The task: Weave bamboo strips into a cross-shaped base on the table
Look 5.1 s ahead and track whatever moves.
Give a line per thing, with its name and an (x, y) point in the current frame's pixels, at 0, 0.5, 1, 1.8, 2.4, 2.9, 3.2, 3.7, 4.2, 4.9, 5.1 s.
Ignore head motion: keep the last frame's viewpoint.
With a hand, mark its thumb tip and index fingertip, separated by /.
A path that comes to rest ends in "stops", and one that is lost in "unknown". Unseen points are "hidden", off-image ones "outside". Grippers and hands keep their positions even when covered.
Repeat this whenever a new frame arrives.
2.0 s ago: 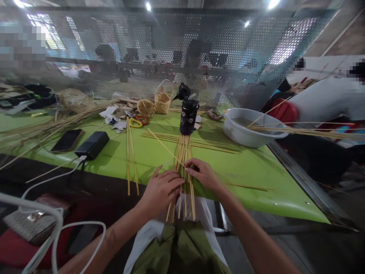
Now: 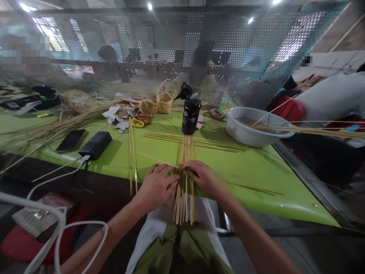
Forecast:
left hand: (174, 181)/(180, 178) (173, 186)/(179, 186) (177, 198)/(179, 197) (181, 180)/(184, 181) (178, 157)/(178, 158) (177, 165)/(181, 165) (171, 181)/(179, 178) (173, 193)/(177, 191) (175, 176)/(177, 175) (177, 193)/(181, 188) (173, 196)/(183, 191)

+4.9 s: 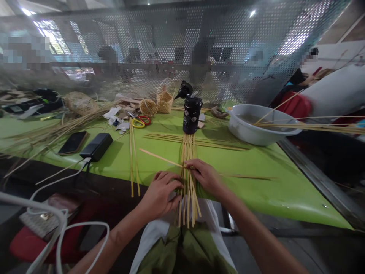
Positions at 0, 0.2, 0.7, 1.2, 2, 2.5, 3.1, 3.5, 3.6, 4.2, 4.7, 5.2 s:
thin bamboo weaving strip: (200, 171) (200, 171) (198, 171) (199, 172) (196, 168) (194, 168) (196, 168) (192, 161) (192, 159) (192, 155) (192, 152) (191, 152)
left hand: (179, 194)/(183, 189) (174, 197)/(184, 192) (169, 165)/(171, 168) (175, 169)/(173, 165) (154, 156)/(149, 152) (156, 161)/(158, 145) (177, 169)/(180, 168) (177, 159)/(177, 162) (176, 156)/(177, 159) (178, 151)/(179, 156) (181, 153)/(185, 150) (181, 151)/(187, 147)
right hand: (192, 170)/(184, 170) (192, 170)/(185, 169) (191, 170)/(184, 169) (190, 169)/(184, 169) (203, 167)/(202, 170) (203, 168)/(202, 171) (202, 167)/(201, 170) (200, 162)/(200, 164) (200, 160)/(199, 162) (198, 156)/(199, 156) (198, 153)/(196, 152) (196, 154)/(194, 151)

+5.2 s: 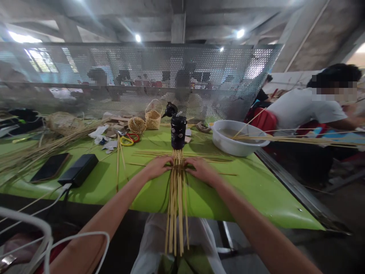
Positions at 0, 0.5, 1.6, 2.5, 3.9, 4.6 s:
thin bamboo weaving strip: (180, 168) (179, 166) (179, 163) (181, 161) stops
left hand: (171, 168)/(176, 164) (171, 166)/(172, 166) (171, 162)/(175, 163) (172, 160)/(174, 160) (168, 162)/(177, 161) (165, 160)/(173, 159)
right hand: (186, 170)/(184, 168) (185, 166)/(184, 167) (184, 163)/(183, 165) (184, 161)/(184, 162) (186, 161)/(185, 162) (182, 157)/(182, 160)

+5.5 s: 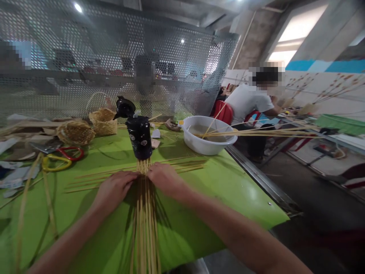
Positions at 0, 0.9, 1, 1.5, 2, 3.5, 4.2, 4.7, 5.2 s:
right hand: (153, 175)/(151, 178) (153, 178)/(151, 185) (153, 178)/(151, 183) (155, 178)/(155, 177) (154, 175)/(156, 175) (203, 180)/(201, 179) (205, 176)/(201, 175) (201, 175)/(198, 173) (199, 174)/(196, 172)

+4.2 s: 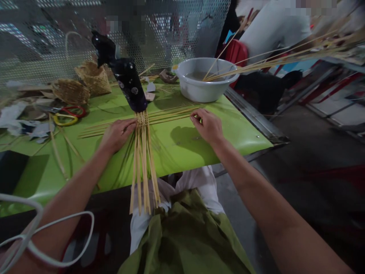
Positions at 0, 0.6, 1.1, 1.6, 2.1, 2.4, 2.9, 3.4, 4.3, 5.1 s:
right hand: (192, 116)/(190, 118) (189, 117)/(187, 117) (188, 117)/(186, 116) (188, 117)/(185, 116) (187, 117)/(184, 116) (187, 117)/(185, 117) (186, 118)/(183, 117) (184, 118)/(181, 117) (187, 118)/(184, 117) (187, 118)/(183, 117)

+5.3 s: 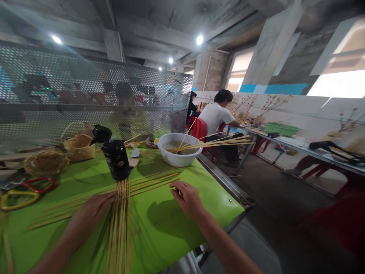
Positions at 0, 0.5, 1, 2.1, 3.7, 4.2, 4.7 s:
left hand: (111, 200)/(116, 194) (112, 202)/(118, 196) (114, 205)/(120, 196) (112, 205)/(120, 201) (108, 205)/(112, 193) stops
right hand: (172, 190)/(169, 189) (174, 193)/(171, 190) (172, 196)/(170, 193) (135, 195)/(135, 198) unknown

